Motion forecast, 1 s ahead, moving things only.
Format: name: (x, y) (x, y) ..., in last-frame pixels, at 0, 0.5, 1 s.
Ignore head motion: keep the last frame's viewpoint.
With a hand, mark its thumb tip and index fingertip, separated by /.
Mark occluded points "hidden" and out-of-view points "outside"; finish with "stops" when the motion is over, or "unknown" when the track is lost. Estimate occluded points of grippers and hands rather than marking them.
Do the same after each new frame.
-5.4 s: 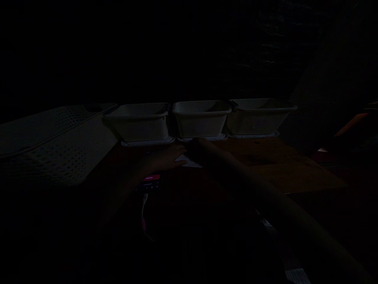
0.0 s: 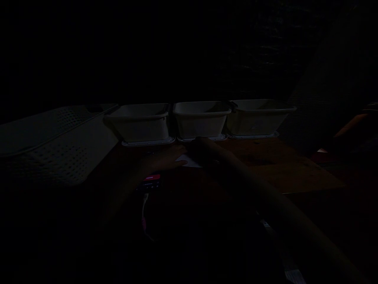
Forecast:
white glove: (194, 161) (197, 161) (202, 154)

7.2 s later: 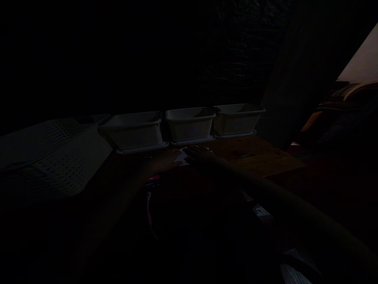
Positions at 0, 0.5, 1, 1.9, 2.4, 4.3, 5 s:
right hand: (189, 160)/(185, 152) (200, 155)/(196, 147) unknown

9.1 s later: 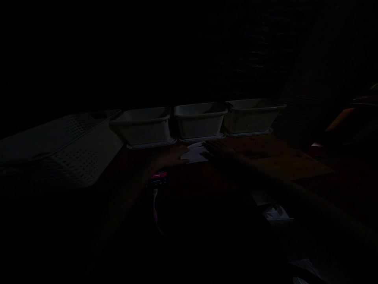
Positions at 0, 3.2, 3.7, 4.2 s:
right hand: (203, 154)/(204, 143) (217, 150)/(215, 142) (217, 152)/(215, 144) unknown

